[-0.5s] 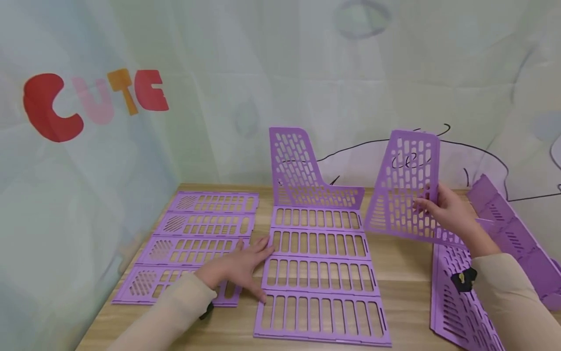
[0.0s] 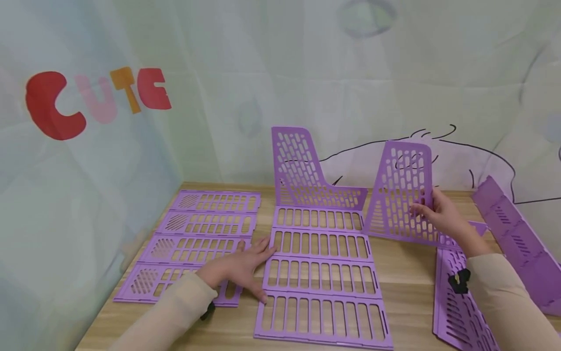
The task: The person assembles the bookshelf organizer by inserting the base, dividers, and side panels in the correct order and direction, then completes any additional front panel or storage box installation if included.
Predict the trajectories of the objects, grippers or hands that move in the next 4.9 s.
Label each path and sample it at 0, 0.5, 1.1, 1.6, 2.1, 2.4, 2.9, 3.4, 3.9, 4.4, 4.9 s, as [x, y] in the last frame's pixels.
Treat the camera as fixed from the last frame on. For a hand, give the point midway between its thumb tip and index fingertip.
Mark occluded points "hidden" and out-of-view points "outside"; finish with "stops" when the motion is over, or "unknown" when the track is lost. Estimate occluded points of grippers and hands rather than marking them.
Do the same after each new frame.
purple L-shaped perforated divider: [407, 203] [406, 202] [406, 202] [405, 203] [402, 204] [406, 205] [391, 204] [384, 203] [384, 204] [384, 202] [362, 200]
right hand: [403, 202] [402, 200] [403, 200] [401, 202] [397, 203] [401, 205] [389, 205] [382, 205] [381, 204] [377, 204] [358, 203]

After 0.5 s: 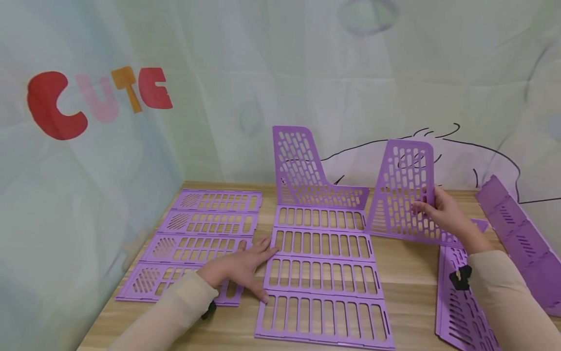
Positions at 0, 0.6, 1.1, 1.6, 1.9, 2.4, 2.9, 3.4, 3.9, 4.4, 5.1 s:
purple L-shaped perforated divider: [408, 202] [409, 202] [408, 203] [405, 204] [408, 205] [393, 204] [386, 203] [386, 203] [386, 202] [364, 200] [349, 198]
right hand: [404, 200] [406, 200] [403, 202] [399, 202] [403, 205] [391, 205] [384, 204] [383, 204] [379, 204] [360, 202] [345, 201]

